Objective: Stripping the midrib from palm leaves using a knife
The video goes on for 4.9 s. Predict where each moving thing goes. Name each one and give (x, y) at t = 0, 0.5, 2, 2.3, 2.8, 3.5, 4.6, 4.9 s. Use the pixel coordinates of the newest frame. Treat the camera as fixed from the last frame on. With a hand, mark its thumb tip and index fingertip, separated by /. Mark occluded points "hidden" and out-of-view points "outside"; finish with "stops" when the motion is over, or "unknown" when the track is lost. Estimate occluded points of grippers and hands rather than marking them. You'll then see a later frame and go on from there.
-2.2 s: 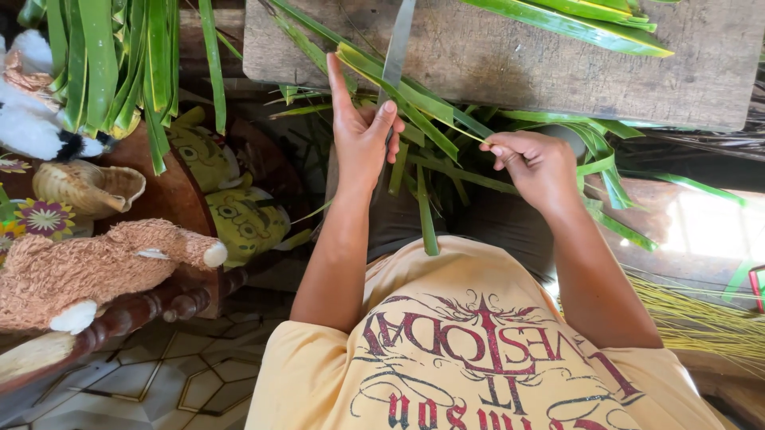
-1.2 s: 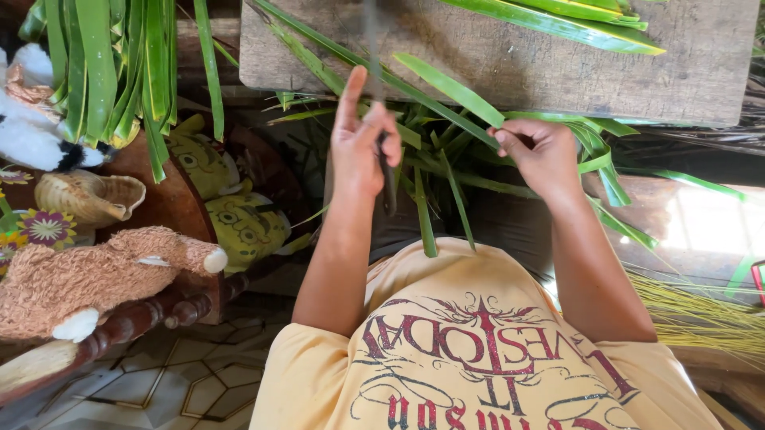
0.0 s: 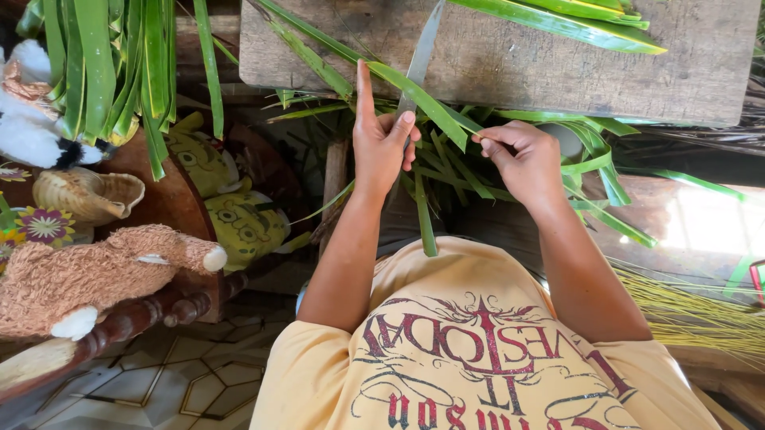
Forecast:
knife with black handle: (409, 102) (375, 94) (391, 102) (457, 127) (455, 127) (405, 104) (484, 142) (423, 109)
palm leaf with thin yellow midrib: (460, 129) (489, 119) (484, 132) (483, 117) (481, 123) (483, 131) (456, 111) (462, 112)
left hand: (409, 112)/(358, 65) (385, 104)/(343, 65) (392, 106)/(380, 82) (461, 142)/(454, 117) (454, 139)/(449, 98) (408, 114)/(398, 84) (485, 151)/(481, 110) (426, 114)/(417, 85)
right hand: (486, 142)/(476, 137) (505, 132)/(496, 125) (494, 133)/(488, 130) (494, 126)/(487, 122) (494, 129)/(487, 126) (497, 138)/(491, 132) (494, 131)/(490, 140) (507, 132)/(501, 133)

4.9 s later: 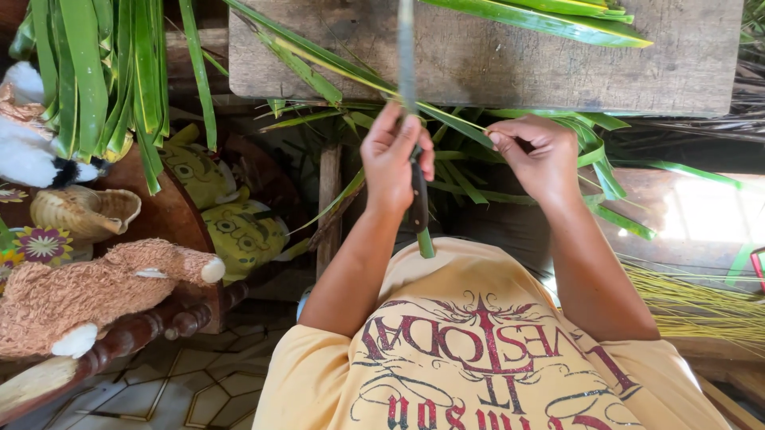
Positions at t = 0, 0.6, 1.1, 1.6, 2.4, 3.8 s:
knife with black handle: (410, 113) (369, 114) (471, 141) (446, 127) (415, 118) (399, 110)
palm leaf with thin yellow midrib: (448, 115) (459, 103) (436, 111) (425, 106) (437, 110) (468, 125)
left hand: (412, 118)/(403, 90) (376, 122)/(367, 105) (472, 149)/(468, 112) (448, 141)/(441, 111) (417, 129)/(404, 96) (402, 116)/(398, 99)
right hand: (494, 132)/(488, 133) (504, 126)/(501, 126) (484, 128)/(477, 133) (475, 135)/(474, 128) (487, 137)/(483, 133) (511, 152)/(503, 147)

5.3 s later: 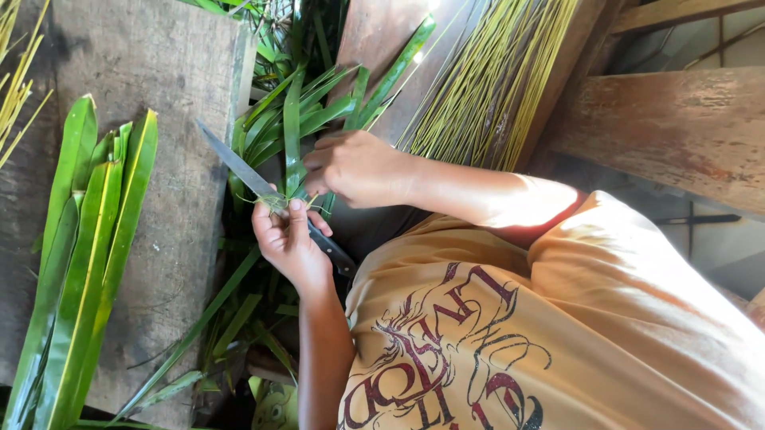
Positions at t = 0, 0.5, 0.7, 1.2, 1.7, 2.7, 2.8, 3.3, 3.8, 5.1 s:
knife with black handle: (276, 201) (337, 174) (348, 168) (336, 179) (367, 164) (359, 174) (334, 183) (206, 301) (208, 365) (238, 328)
palm leaf with thin yellow midrib: (359, 137) (377, 167) (366, 160) (358, 177) (384, 164) (396, 127) hidden hidden hidden hidden
long green palm leaf: hidden hidden hidden hidden hidden hidden hidden hidden (44, 379) (144, 320)
left hand: (292, 204)/(271, 191) (356, 180)/(334, 166) (368, 170)/(344, 155) (355, 185)/(331, 170) (387, 172)/(366, 152) (379, 180)/(359, 158) (354, 191)/(331, 170) (225, 294)/(199, 289) (217, 364)/(202, 354) (243, 335)/(223, 320)
right hand: (314, 196)/(328, 193) (379, 163)/(378, 162) (372, 171)/(375, 171) (365, 179)/(369, 177) (392, 172)/(398, 168) (399, 149)/(406, 158) (385, 161)/(393, 167) (242, 269)/(191, 267) (100, 231)/(54, 245) (218, 277)/(219, 277)

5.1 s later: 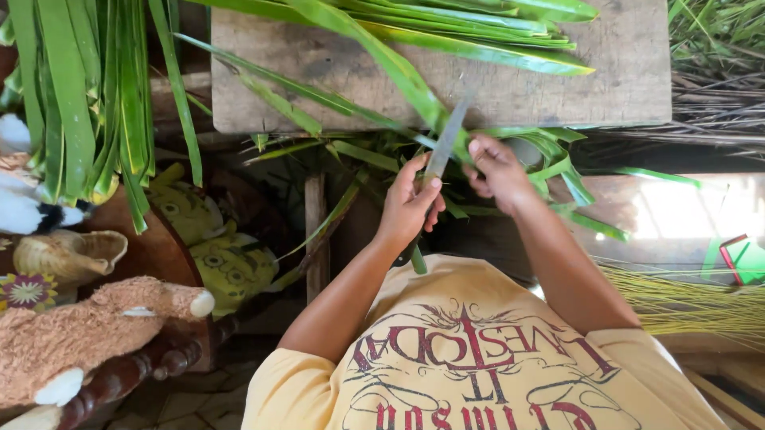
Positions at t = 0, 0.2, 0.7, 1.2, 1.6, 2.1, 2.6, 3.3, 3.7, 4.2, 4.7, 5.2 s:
knife with black handle: (434, 173) (440, 189) (423, 185) (392, 157) (388, 152) (398, 157) (414, 162) (411, 159) (389, 154) (360, 150) (372, 146) (387, 152)
long green palm leaf: (400, 78) (390, 90) (376, 106) (345, 108) (336, 108) (339, 111) (355, 110) (352, 113) (327, 125) (325, 127) (358, 134) (376, 139)
left hand: (436, 182)/(430, 156) (443, 187)/(437, 156) (419, 195)/(419, 168) (393, 168)/(389, 147) (392, 165)/(380, 143) (400, 166)/(396, 147) (419, 169)/(413, 147) (417, 166)/(410, 145) (395, 163)/(388, 145) (364, 155)/(358, 140) (375, 159)/(370, 143) (395, 162)/(385, 141)
right hand: (474, 143)/(463, 141) (451, 169)/(449, 176) (437, 172)/(437, 189) (432, 179)/(430, 193) (435, 174)/(425, 171) (445, 169)/(441, 182) (427, 151)/(423, 149) (429, 157)/(426, 152) (456, 159)/(451, 156) (463, 163)/(465, 170) (444, 160)/(438, 157) (415, 155)/(410, 153)

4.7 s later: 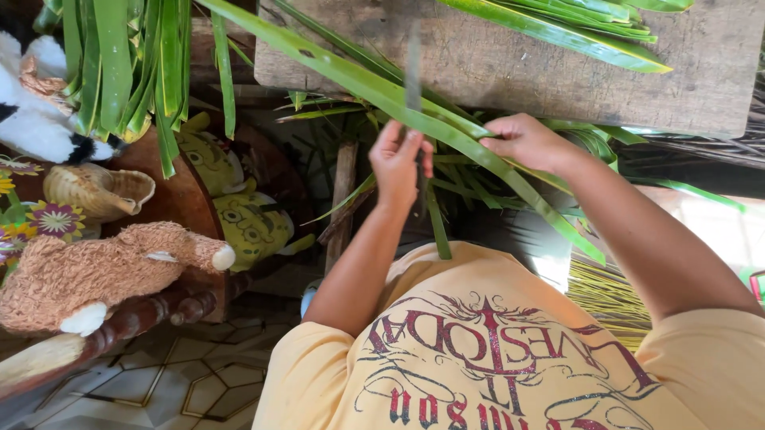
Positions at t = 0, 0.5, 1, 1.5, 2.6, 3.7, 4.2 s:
knife with black handle: (415, 119) (430, 128) (423, 125) (432, 154) (472, 158) (459, 153) (459, 155)
long green palm leaf: (400, 105) (421, 112) (423, 116) (445, 100) (473, 132) (463, 131) (451, 129)
left hand: (416, 133)/(413, 116) (437, 139)/(430, 116) (426, 138)/(419, 115) (437, 159)/(432, 143) (475, 162)/(470, 135) (463, 152)/(455, 130) (464, 155)/(456, 129)
right hand: (484, 145)/(478, 142) (459, 135)/(454, 132) (447, 127)/(446, 126) (461, 111)/(461, 111) (487, 155)/(486, 157) (496, 148)/(485, 144) (480, 140)/(471, 141)

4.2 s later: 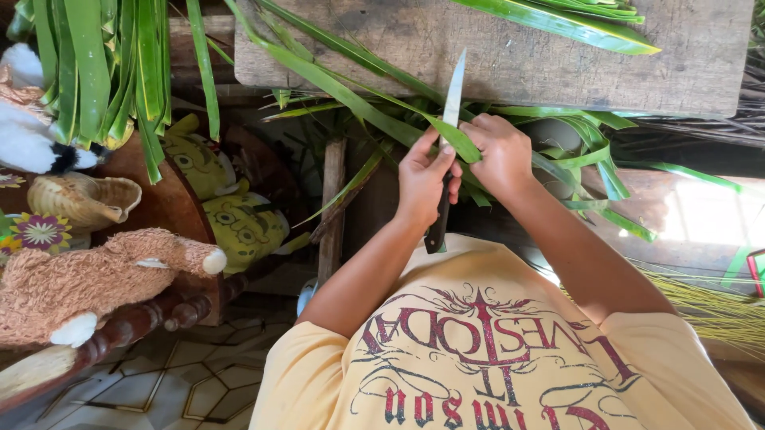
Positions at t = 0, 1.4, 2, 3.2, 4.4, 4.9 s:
knife with black handle: (446, 148) (349, 107) (439, 128) (422, 109) (466, 149) (428, 119)
long green palm leaf: (436, 122) (417, 113) (454, 92) (393, 100) (425, 91) (416, 92)
left hand: (450, 148)/(442, 122) (351, 107)/(327, 92) (444, 139)/(430, 108) (428, 116)/(431, 107) (466, 153)/(459, 119) (429, 124)/(422, 102)
right hand: (466, 132)/(457, 134) (477, 127)/(468, 123) (464, 101)/(451, 101) (455, 161)/(451, 144) (473, 134)/(477, 139) (469, 141)/(469, 152)

